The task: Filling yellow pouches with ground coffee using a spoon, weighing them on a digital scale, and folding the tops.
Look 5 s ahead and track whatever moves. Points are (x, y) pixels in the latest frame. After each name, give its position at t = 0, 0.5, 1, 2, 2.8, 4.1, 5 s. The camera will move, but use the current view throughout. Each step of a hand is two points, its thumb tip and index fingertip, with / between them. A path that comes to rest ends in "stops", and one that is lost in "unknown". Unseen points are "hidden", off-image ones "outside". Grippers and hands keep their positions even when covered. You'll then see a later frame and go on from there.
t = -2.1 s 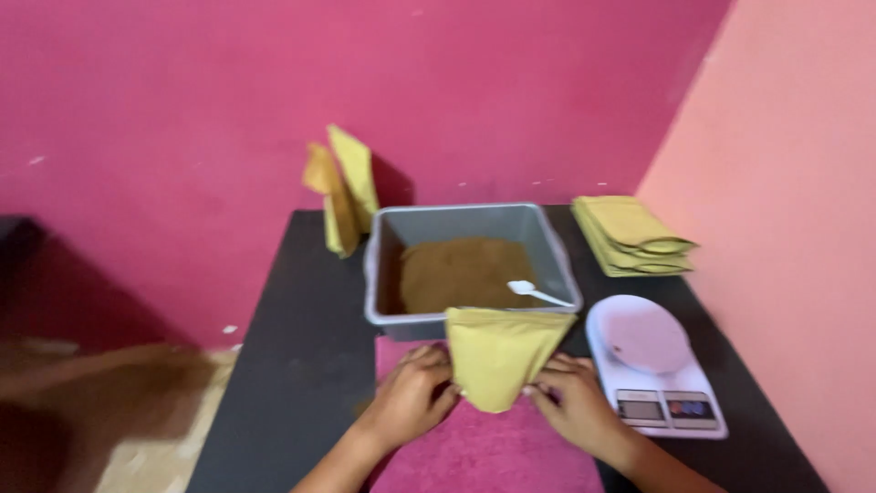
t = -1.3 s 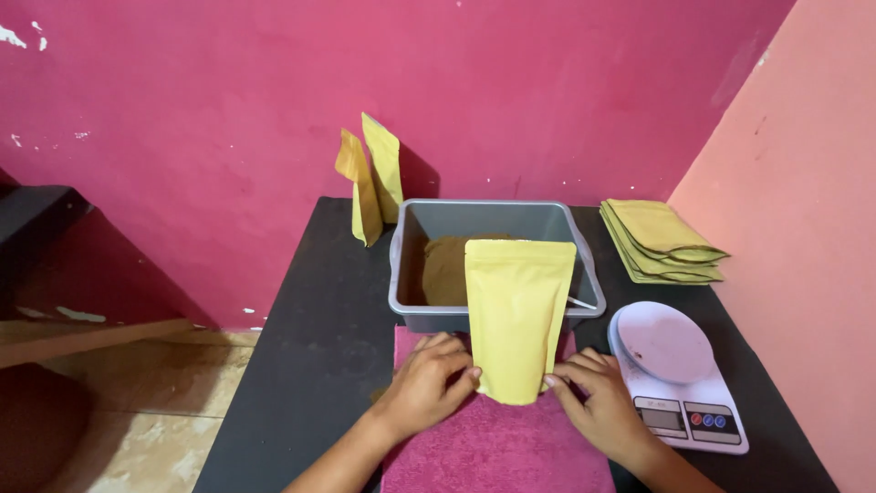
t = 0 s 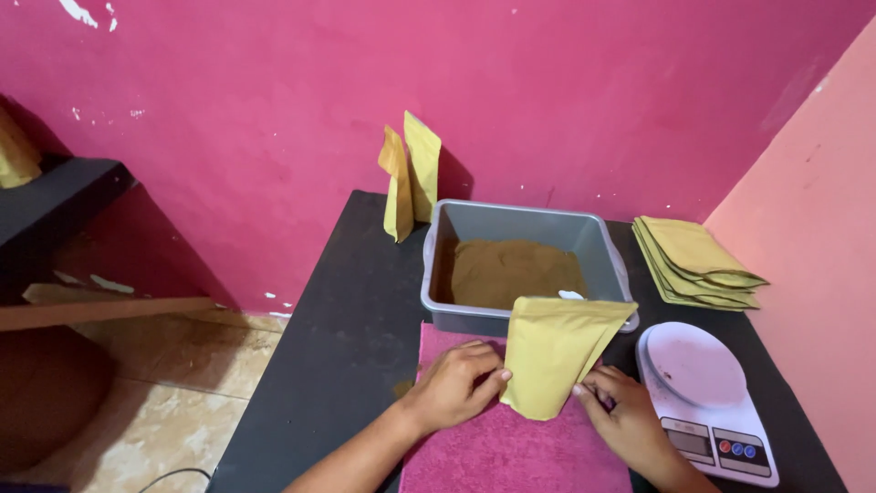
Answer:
filled yellow stand-up pouch: (554, 353) (562, 350) (558, 355) (538, 353) (558, 349) (560, 348) (581, 333)
left hand: (508, 371)/(488, 386) (505, 373)/(494, 378) (501, 377)/(496, 380) (503, 382)/(496, 380) (505, 385)/(497, 383) (506, 380)/(497, 382) (521, 376)/(511, 374)
right hand: (578, 386)/(582, 399) (577, 392)/(571, 386) (574, 395)/(571, 388) (570, 390)/(573, 391) (572, 392)/(566, 390) (573, 401)/(570, 402) (578, 391)/(568, 382)

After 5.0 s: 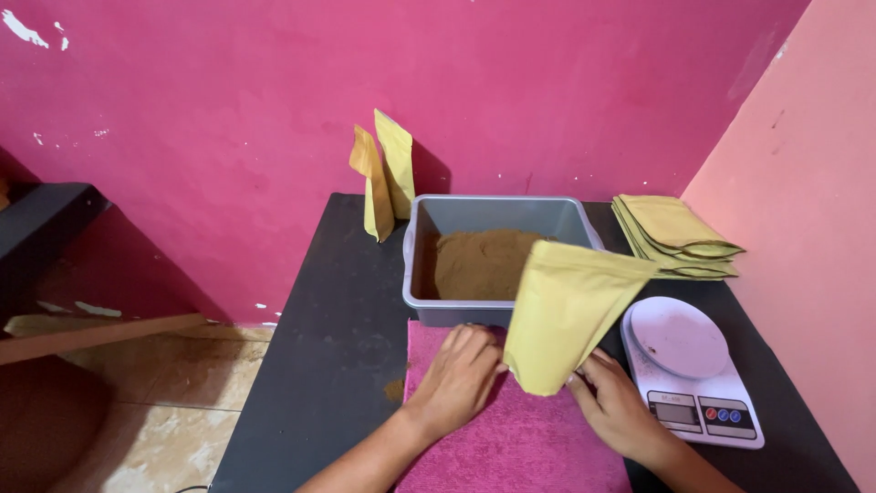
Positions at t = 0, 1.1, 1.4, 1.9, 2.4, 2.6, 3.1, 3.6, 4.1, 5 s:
filled yellow stand-up pouch: (564, 315) (544, 299) (546, 297) (539, 305) (538, 310) (554, 309) (545, 303) (538, 307) (537, 298) (542, 298)
right hand: (565, 373)/(556, 365) (569, 367)/(555, 360) (575, 366)/(568, 372) (566, 370)/(563, 381) (564, 373)/(569, 392) (570, 369)/(576, 390) (574, 371)/(580, 393) (570, 370)/(577, 394) (575, 365)/(575, 381) (574, 368)/(573, 382)

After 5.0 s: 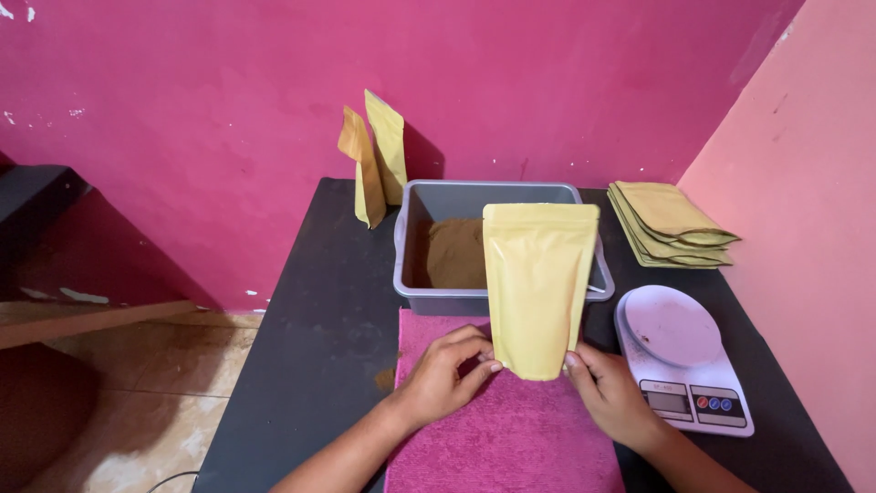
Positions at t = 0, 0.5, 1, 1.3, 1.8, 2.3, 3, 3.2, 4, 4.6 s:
filled yellow stand-up pouch: (537, 288) (534, 293) (533, 294) (533, 295) (538, 293) (536, 292) (531, 291) (532, 287) (535, 349) (542, 363)
left hand: (501, 365)/(497, 362) (500, 368)/(493, 367) (501, 369)/(493, 367) (501, 370)/(492, 368) (500, 368)/(494, 364) (501, 369)/(498, 364) (494, 357)/(485, 362) (492, 352)/(484, 357) (494, 387)/(482, 359) (510, 403)/(511, 350)
right hand: (568, 358)/(567, 372) (563, 360)/(567, 381) (563, 358)/(569, 381) (563, 360)/(566, 380) (563, 359)/(572, 383) (564, 359)/(573, 383) (557, 361)/(561, 377) (558, 360)/(561, 372) (557, 377)/(554, 369) (519, 403)/(531, 342)

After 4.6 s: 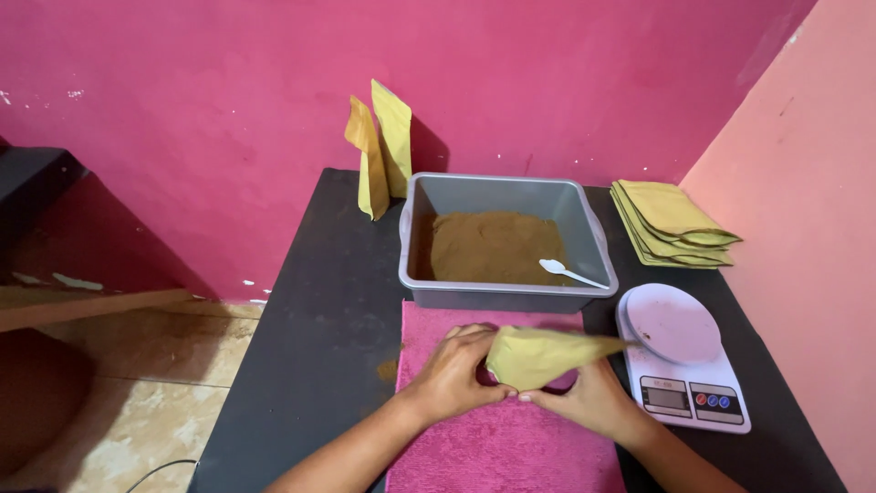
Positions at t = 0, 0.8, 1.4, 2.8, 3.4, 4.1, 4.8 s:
left hand: (512, 395)/(514, 342) (508, 394)/(502, 374) (514, 407)/(508, 372) (525, 411)/(504, 385) (527, 413)/(508, 384) (526, 420)/(504, 380) (526, 425)/(504, 378)
right hand: (520, 395)/(533, 335) (523, 401)/(539, 345) (522, 408)/(534, 354) (529, 409)/(531, 367) (529, 411)/(527, 367) (534, 426)/(536, 357) (539, 431)/(539, 358)

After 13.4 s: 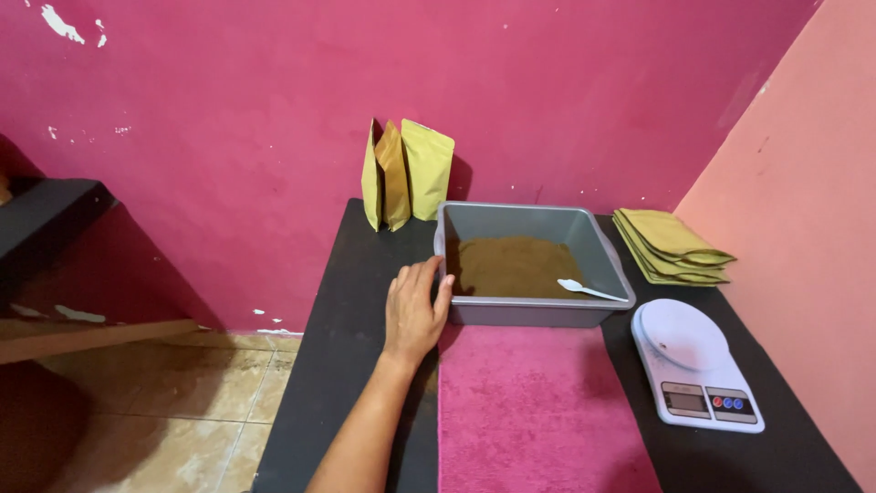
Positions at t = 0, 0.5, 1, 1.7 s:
left hand: (451, 279)/(443, 259) (487, 319)/(451, 256) (479, 313)/(445, 253) (480, 306)/(445, 249)

